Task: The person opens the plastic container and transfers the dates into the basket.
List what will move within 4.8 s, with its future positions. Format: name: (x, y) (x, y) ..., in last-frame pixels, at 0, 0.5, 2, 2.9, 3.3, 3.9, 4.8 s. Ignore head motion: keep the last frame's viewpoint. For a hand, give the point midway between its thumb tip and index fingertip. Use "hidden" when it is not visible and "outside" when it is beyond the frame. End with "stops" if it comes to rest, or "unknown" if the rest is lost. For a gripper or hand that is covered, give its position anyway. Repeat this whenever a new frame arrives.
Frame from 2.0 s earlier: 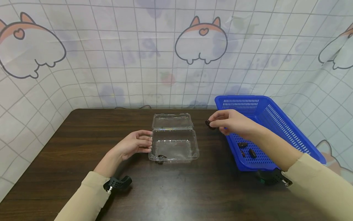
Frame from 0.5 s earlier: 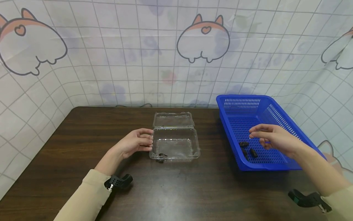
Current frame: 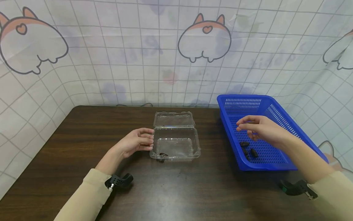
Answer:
dark brown date: (163, 155) (163, 155) (163, 155) (163, 153) (165, 149) (176, 133) (219, 122)
right hand: (235, 125) (210, 121) (165, 149) (163, 153) (164, 147) (175, 132) (216, 120)

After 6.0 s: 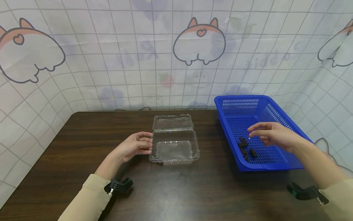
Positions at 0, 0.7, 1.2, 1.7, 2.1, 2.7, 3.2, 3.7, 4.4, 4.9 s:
dark brown date: (159, 163) (159, 163) (159, 163) (159, 163) (159, 163) (159, 163) (159, 163) (160, 161) (163, 157) (165, 147)
right hand: (247, 131) (234, 127) (213, 123) (190, 127) (175, 135) (163, 147) (160, 154) (159, 157) (162, 154) (164, 144)

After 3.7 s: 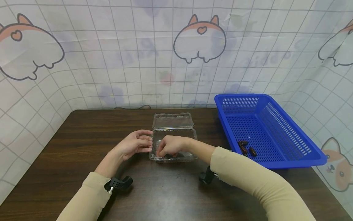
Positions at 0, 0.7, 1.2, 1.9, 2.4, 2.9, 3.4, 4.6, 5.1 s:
dark brown date: (159, 160) (163, 155) (165, 145) (176, 127) (195, 121) (219, 119) (241, 123) hidden hidden
left hand: (152, 136) (152, 136) (152, 136) (153, 136) (153, 137) (153, 136) (153, 136) (153, 136) (147, 131)
right hand: (159, 155) (162, 153) (164, 142) (175, 125) (194, 118) (217, 117) (237, 121) (241, 130) (228, 120)

